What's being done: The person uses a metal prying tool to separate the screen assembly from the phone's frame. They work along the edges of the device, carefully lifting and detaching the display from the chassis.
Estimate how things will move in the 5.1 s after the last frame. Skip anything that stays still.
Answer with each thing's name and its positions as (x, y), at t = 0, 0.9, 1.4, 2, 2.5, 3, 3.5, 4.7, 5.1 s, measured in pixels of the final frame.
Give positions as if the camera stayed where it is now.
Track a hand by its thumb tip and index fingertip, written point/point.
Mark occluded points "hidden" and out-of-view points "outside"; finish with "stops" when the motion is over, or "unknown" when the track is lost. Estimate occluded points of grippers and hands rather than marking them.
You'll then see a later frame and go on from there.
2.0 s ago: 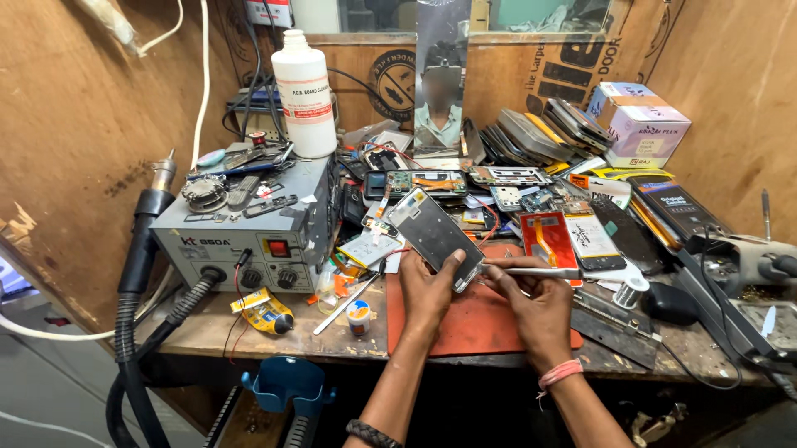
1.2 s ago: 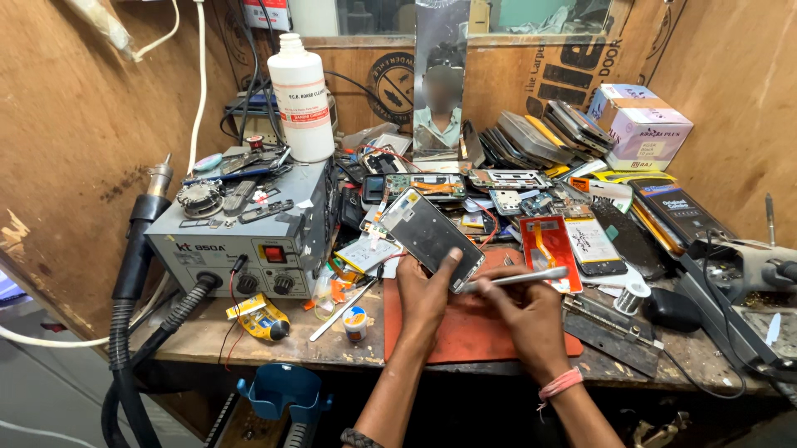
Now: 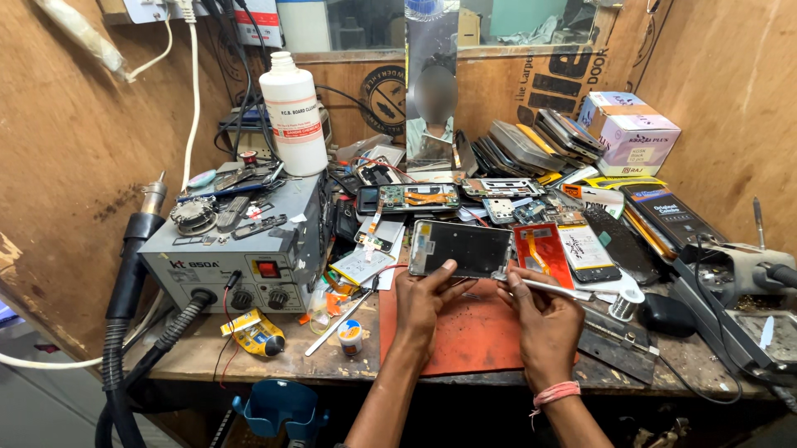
phone screen assembly: (460, 250) (464, 249) (486, 248) (483, 254) (491, 251) (490, 252) (497, 249) (502, 246) (505, 248)
metal prying tool: (547, 287) (577, 269) (571, 272) (564, 275) (567, 272) (568, 276) (571, 277) (576, 274) (577, 282)
left hand: (449, 262)/(460, 260) (449, 254)/(450, 253) (468, 271)/(471, 276) (466, 275)/(473, 285) (449, 266)/(461, 276) (440, 260)/(414, 235) (463, 294)/(462, 282) (458, 311)/(458, 312) (464, 306)/(460, 296)
right hand: (514, 277)/(512, 267) (515, 277)/(541, 283) (498, 288)/(539, 284) (496, 291)/(537, 292) (503, 289)/(538, 295) (503, 290)/(542, 291) (504, 288)/(543, 292) (508, 289)/(547, 292) (508, 290)/(550, 294)

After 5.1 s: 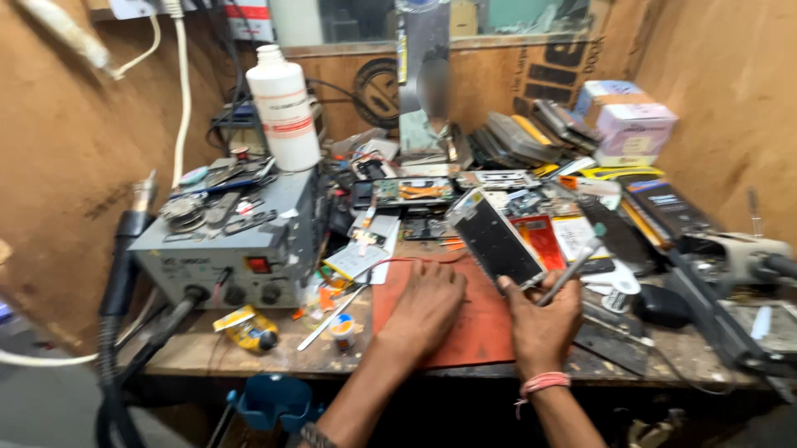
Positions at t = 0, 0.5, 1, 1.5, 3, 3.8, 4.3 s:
phone screen assembly: (497, 239) (502, 235) (493, 242) (467, 255) (510, 234) (500, 240) (470, 257)
metal prying tool: (569, 273) (576, 272) (569, 275) (541, 265) (584, 279) (578, 266) (543, 267)
left hand: (457, 298)/(454, 288) (474, 276)/(475, 256) (433, 297)/(439, 287) (446, 371)/(458, 356) (483, 280)/(481, 273) (442, 333)/(434, 327) (416, 273)/(422, 261)
right hand: (501, 282)/(541, 285) (507, 274)/(550, 279) (499, 283)/(540, 289) (484, 290)/(522, 286) (516, 276)/(558, 287) (508, 279)/(548, 283) (489, 287)/(522, 283)

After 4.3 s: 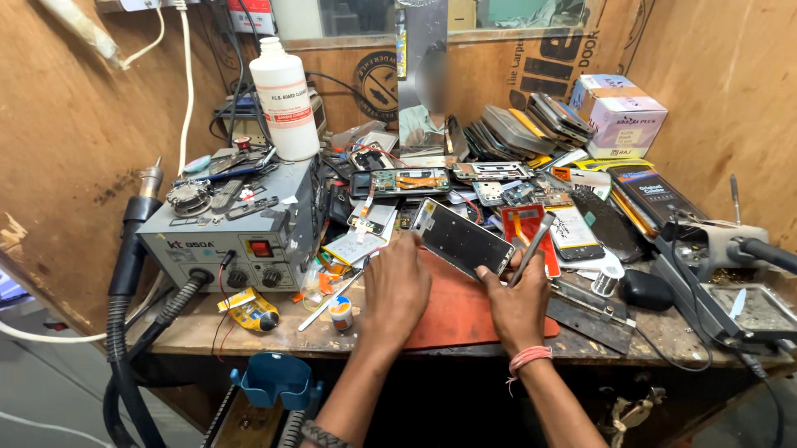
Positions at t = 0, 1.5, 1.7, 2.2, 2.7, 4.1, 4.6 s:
phone screen assembly: (462, 240) (445, 257) (446, 257) (443, 257) (458, 236) (425, 250) (430, 252)
metal prying tool: (532, 249) (509, 245) (511, 243) (507, 246) (543, 248) (527, 247) (511, 252)
left hand: (409, 254)/(415, 244) (347, 227)/(312, 175) (373, 215)/(341, 183) (353, 180)/(301, 128) (423, 205)/(366, 185) (447, 251)/(453, 253) (453, 254)/(458, 250)
right hand: (479, 269)/(511, 264) (468, 278)/(498, 266) (469, 275)/(497, 262) (467, 276)/(495, 264) (488, 257)/(515, 258) (504, 242)/(498, 241) (485, 250)/(486, 243)

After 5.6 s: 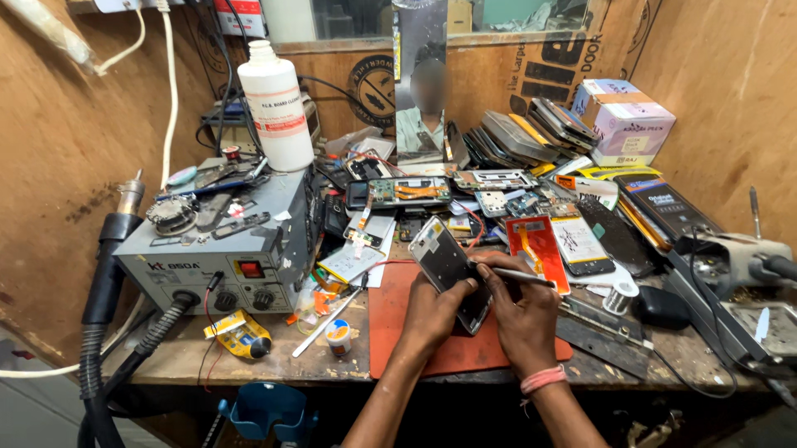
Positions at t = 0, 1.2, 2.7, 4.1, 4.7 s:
phone screen assembly: (450, 274) (448, 272) (465, 282) stops
metal prying tool: (514, 275) (522, 271) (514, 254) (510, 233) (526, 276)
left hand: (469, 282)/(473, 271) (471, 282)/(476, 270) (477, 295)/(483, 276) (479, 299)/(480, 291) (481, 297)/(482, 284)
right hand: (482, 270)/(480, 258) (492, 269)/(491, 264) (481, 255)/(483, 248) (485, 245)/(491, 238) (500, 281)/(506, 272)

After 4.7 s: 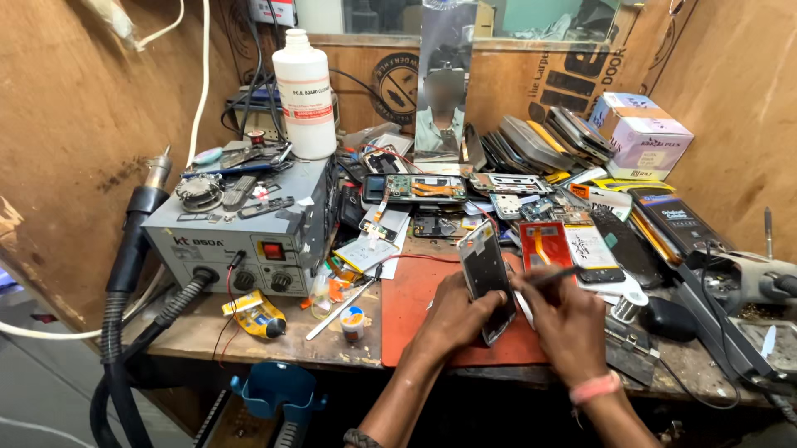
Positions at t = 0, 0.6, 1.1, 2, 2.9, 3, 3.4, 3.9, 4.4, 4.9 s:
metal prying tool: (544, 277) (546, 295) (544, 266) (551, 308) (541, 274) (528, 232) (549, 301) (527, 242) (521, 222) (555, 302)
right hand: (518, 281)/(524, 273) (523, 304)/(527, 299) (511, 274)/(517, 269) (525, 313)/(527, 305) (510, 279)/(516, 273) (500, 246)/(508, 243) (528, 313)/(531, 304) (501, 247)/(506, 241) (497, 229)/(500, 223) (524, 303)/(529, 299)

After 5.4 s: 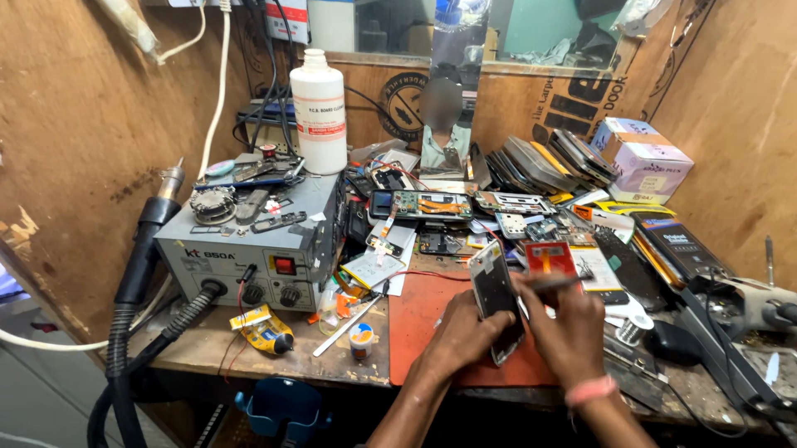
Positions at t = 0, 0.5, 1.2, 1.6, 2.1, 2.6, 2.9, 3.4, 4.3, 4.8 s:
phone screen assembly: (496, 301) (476, 288) (497, 281) (487, 307) (439, 258) (453, 283) (467, 285) (477, 279) stops
metal prying tool: (550, 284) (590, 321) (543, 287) (556, 277) (550, 279) (540, 302) (542, 303) (556, 264) (544, 291) (537, 273)
left hand: (504, 317)/(506, 305) (498, 300)/(506, 280) (475, 295)/(479, 260) (474, 314)/(487, 303) (449, 262)/(441, 256) (458, 265)/(457, 256) (484, 282)/(481, 274) (486, 287)/(491, 267) (484, 287)/(490, 279) (484, 291)/(491, 279)
right hand: (518, 285)/(522, 279) (553, 310)/(554, 304) (531, 292)/(545, 297) (545, 284)/(548, 298) (557, 288)/(558, 282) (540, 297)/(544, 282) (518, 299)/(519, 299) (521, 258)/(519, 247) (506, 285)/(508, 277) (507, 275)/(504, 263)

